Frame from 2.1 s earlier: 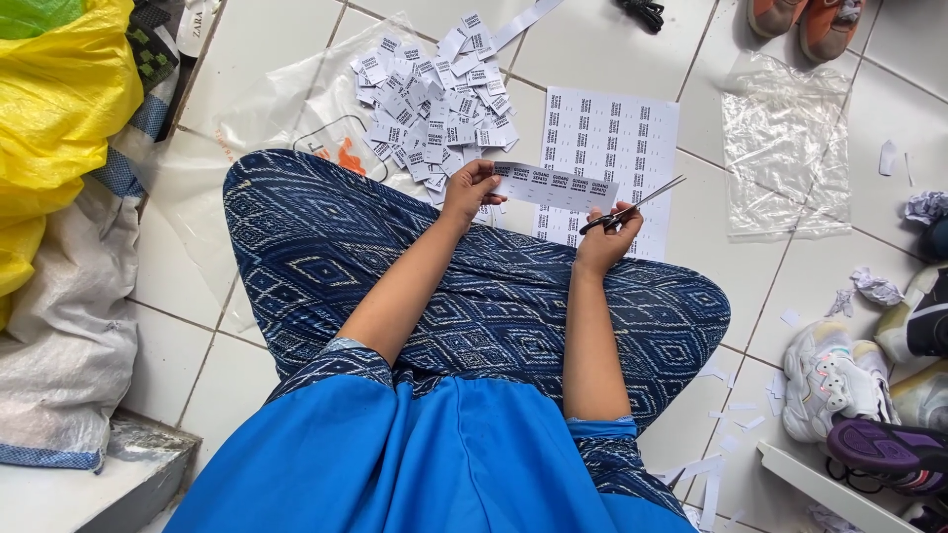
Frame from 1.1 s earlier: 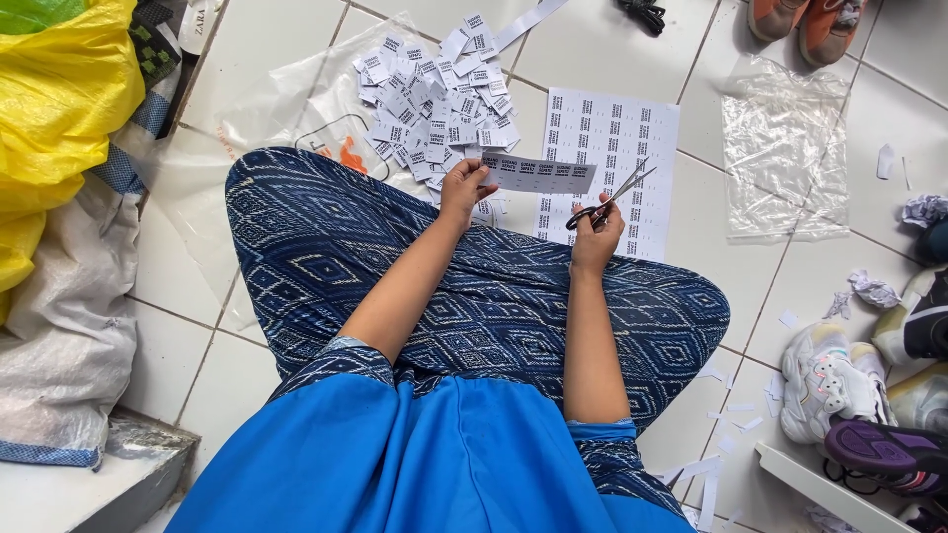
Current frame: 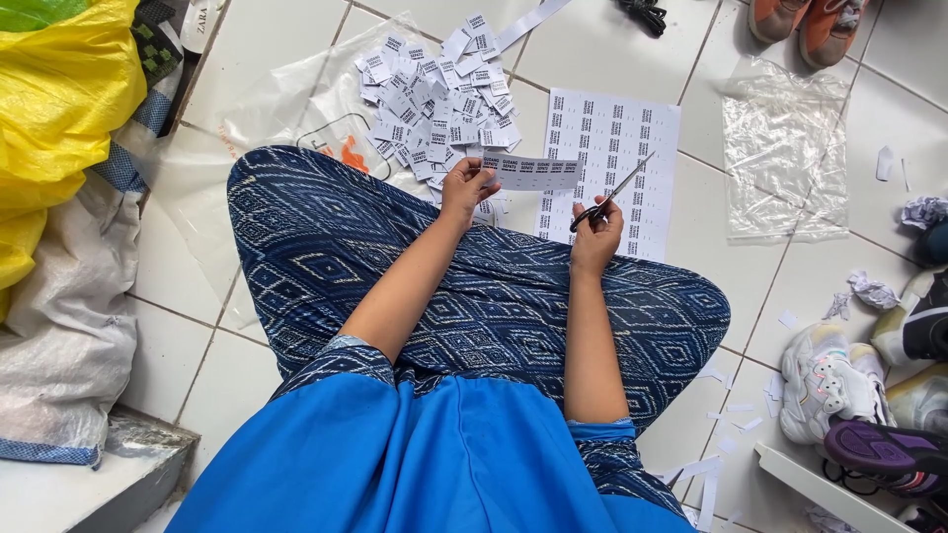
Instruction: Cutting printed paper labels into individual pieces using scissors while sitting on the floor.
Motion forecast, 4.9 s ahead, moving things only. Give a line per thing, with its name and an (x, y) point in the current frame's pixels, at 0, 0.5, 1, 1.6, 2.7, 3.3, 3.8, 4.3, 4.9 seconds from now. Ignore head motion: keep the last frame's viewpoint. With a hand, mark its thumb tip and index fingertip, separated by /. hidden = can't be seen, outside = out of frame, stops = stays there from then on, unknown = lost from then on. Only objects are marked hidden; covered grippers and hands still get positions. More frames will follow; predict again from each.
black-handled scissors: (607, 200) (598, 198) (603, 201) (601, 202) (526, 236) stops
strip of printed labels: (529, 173) (537, 185) (536, 183) (532, 183) (521, 157) (531, 176) (548, 183) stops
left hand: (492, 171)/(488, 164) (492, 174)/(488, 165) (488, 165)/(490, 172) (485, 170)/(487, 166) (487, 171)/(480, 149) (510, 185)/(498, 161) (512, 194)/(502, 168) stops
right hand: (576, 205)/(596, 198) (565, 204)/(588, 201) (574, 207)/(593, 199) (570, 207)/(590, 199) (503, 250)/(519, 247) (513, 235)/(511, 236) stops

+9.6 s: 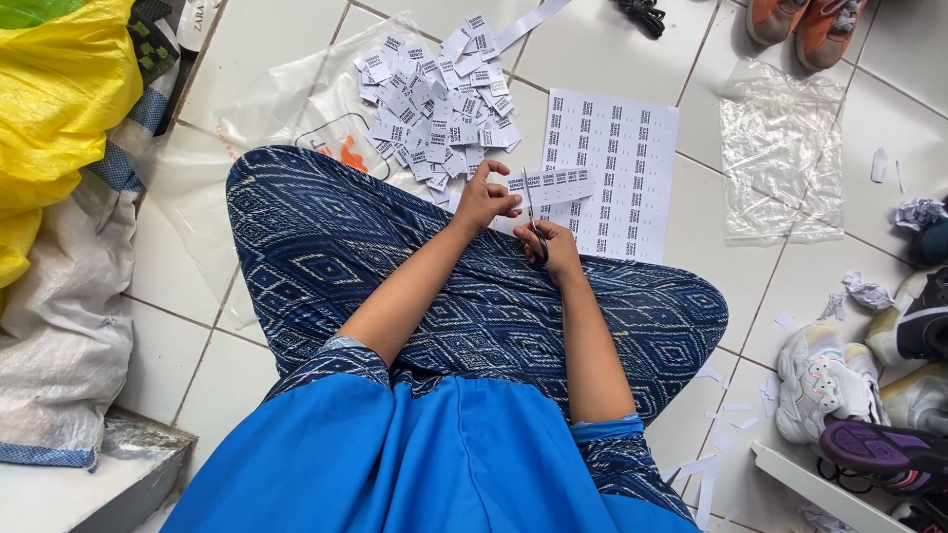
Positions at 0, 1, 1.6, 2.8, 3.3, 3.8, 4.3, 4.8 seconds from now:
black-handled scissors: (532, 224) (533, 224) (540, 221) (550, 217) (548, 214) (547, 214) (552, 207) (557, 204)
strip of printed labels: (545, 187) (546, 188) (565, 193) (556, 200) (553, 202) (537, 183) (537, 187) (522, 171)
small single paper label: hidden hidden (509, 185) (459, 207) (459, 207) hidden hidden hidden
left hand: (520, 200)/(507, 174) (521, 199)/(506, 174) (513, 192)/(499, 169) (510, 222)/(519, 213) (514, 220)/(524, 211) (499, 183)/(501, 175) (504, 192)/(507, 170) (490, 177)/(494, 155)
right hand: (514, 227)/(520, 234) (512, 229)/(520, 234) (517, 223)/(525, 227) (521, 217)/(530, 218) (519, 220)/(528, 220) (519, 222)/(528, 214) (526, 218)/(536, 206) (531, 216)/(544, 201)

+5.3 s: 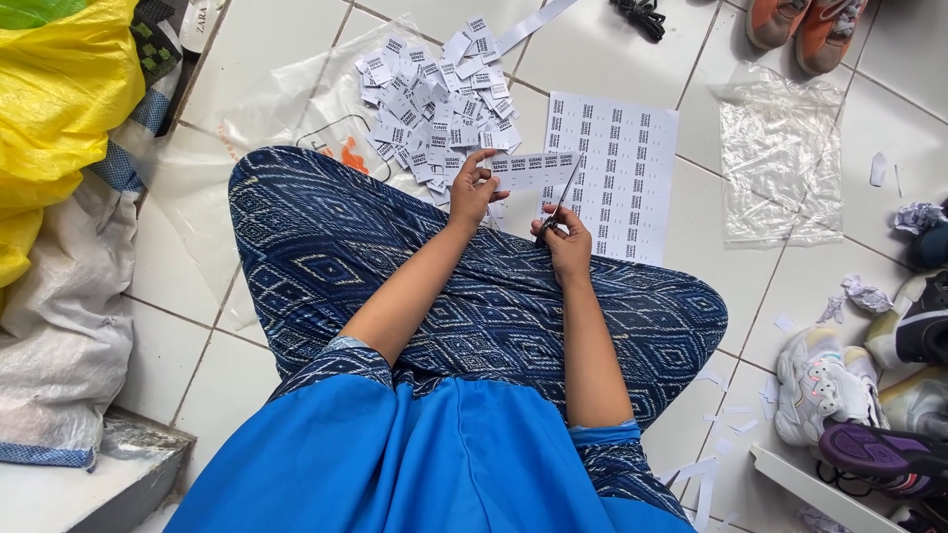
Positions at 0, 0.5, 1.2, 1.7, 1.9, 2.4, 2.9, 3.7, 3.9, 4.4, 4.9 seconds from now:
black-handled scissors: (560, 207) (564, 206) (569, 207) (569, 204) (568, 204) (554, 205) (545, 208) (541, 205) (544, 204) (540, 175) (552, 158)
strip of printed labels: (533, 170) (542, 182) (537, 196) (534, 194) (529, 204) (544, 201) (544, 201) (553, 207) (552, 210) (532, 194) (536, 189)
left hand: (495, 179)/(493, 149) (495, 183)/(497, 158) (498, 204)/(498, 172) (495, 200)/(497, 177) (495, 206)/(498, 176) (488, 212)/(480, 173) (504, 225)/(501, 211) (510, 226)/(508, 192) (505, 219)/(513, 193) (504, 202)/(508, 194) (505, 197)/(508, 187)
right hand: (532, 221)/(545, 208) (535, 216)/(552, 206) (540, 213)/(555, 205) (545, 212)/(563, 200) (540, 212)/(558, 202) (525, 224)/(545, 216) (524, 227)/(539, 215) (525, 229)/(541, 211) (530, 227)/(545, 207) (548, 194)/(546, 173) (578, 170)/(563, 151)

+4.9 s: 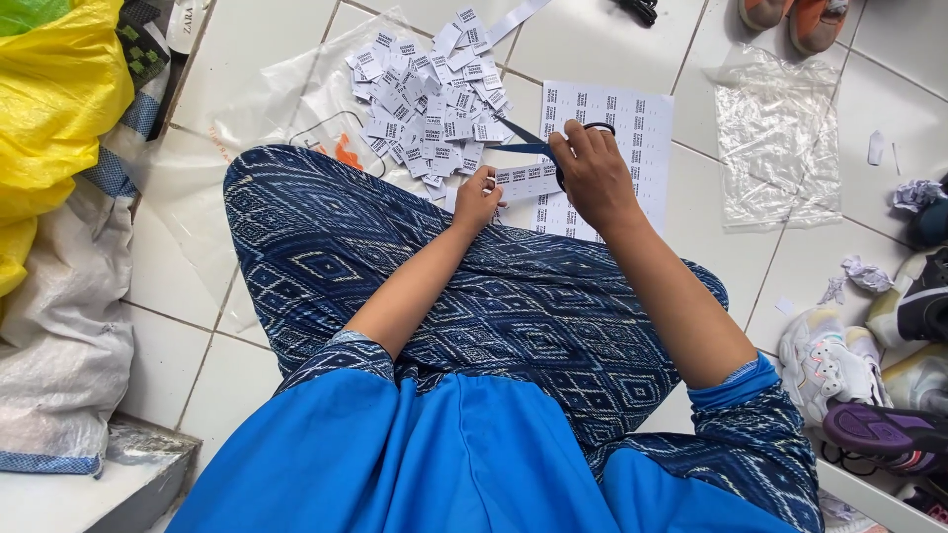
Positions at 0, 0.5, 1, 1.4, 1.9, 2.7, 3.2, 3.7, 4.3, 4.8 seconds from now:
black-handled scissors: (545, 148) (577, 174) (588, 182) (580, 183) (539, 212) (529, 212) stops
strip of printed labels: (530, 181) (533, 177) (533, 172) (499, 187) (490, 184) (505, 204) (512, 211) stops
left hand: (499, 189)/(502, 179) (496, 187)/(503, 164) (490, 182)/(495, 157) (489, 165)/(488, 154) (489, 159)/(472, 137) (503, 169)/(487, 159) (510, 179)/(494, 168) (514, 179)/(498, 167) (512, 178)/(502, 164) (513, 176)/(509, 172)
right hand: (572, 159)/(556, 140) (562, 203)/(577, 178) (577, 204)/(588, 184) (544, 201)/(573, 190) (516, 215)/(527, 213) (509, 217)/(516, 223) (512, 211)/(513, 214) (519, 213)/(520, 215) (521, 218)/(523, 220) (517, 218)/(522, 224)

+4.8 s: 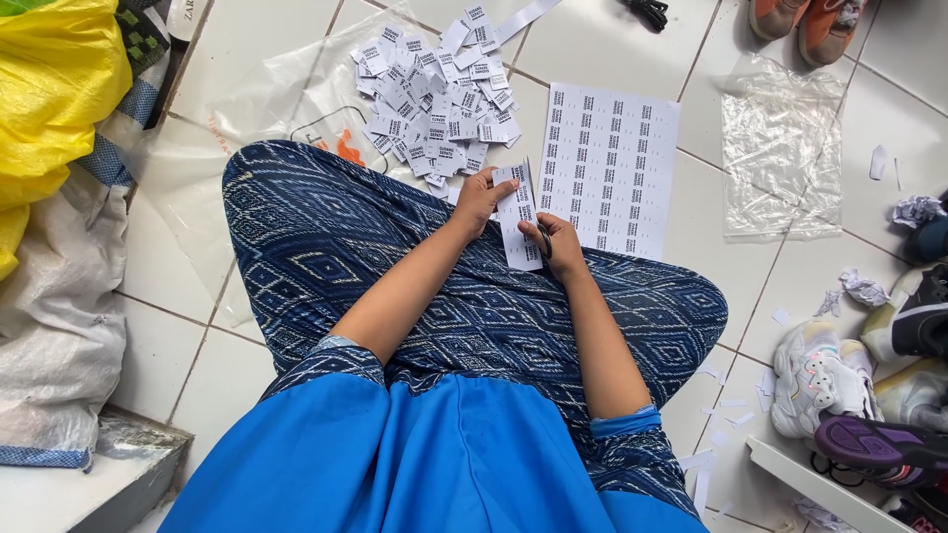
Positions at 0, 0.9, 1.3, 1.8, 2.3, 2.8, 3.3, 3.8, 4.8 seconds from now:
black-handled scissors: (536, 221) (538, 221) (559, 208) (585, 203) (594, 199) (602, 201) (615, 205) (623, 210) (630, 207)
strip of printed labels: (517, 216) (517, 219) (507, 189) (524, 176) (531, 181) (543, 190) (552, 184) (569, 176) (589, 184)
left hand: (520, 180)/(516, 175) (519, 181)/(514, 176) (485, 159)/(486, 158) (492, 172)/(481, 156) (495, 176)/(488, 145) (495, 173)/(495, 153) (496, 179)/(497, 159) (507, 196)/(516, 191) (551, 178)/(561, 184)
right hand: (522, 223)/(526, 228) (514, 225)/(521, 228) (530, 213)/(539, 209) (557, 211)/(571, 195) (566, 205)/(580, 193) (577, 210)/(591, 196) (585, 209)/(601, 200) (595, 211)/(612, 206) (603, 207)/(619, 203)

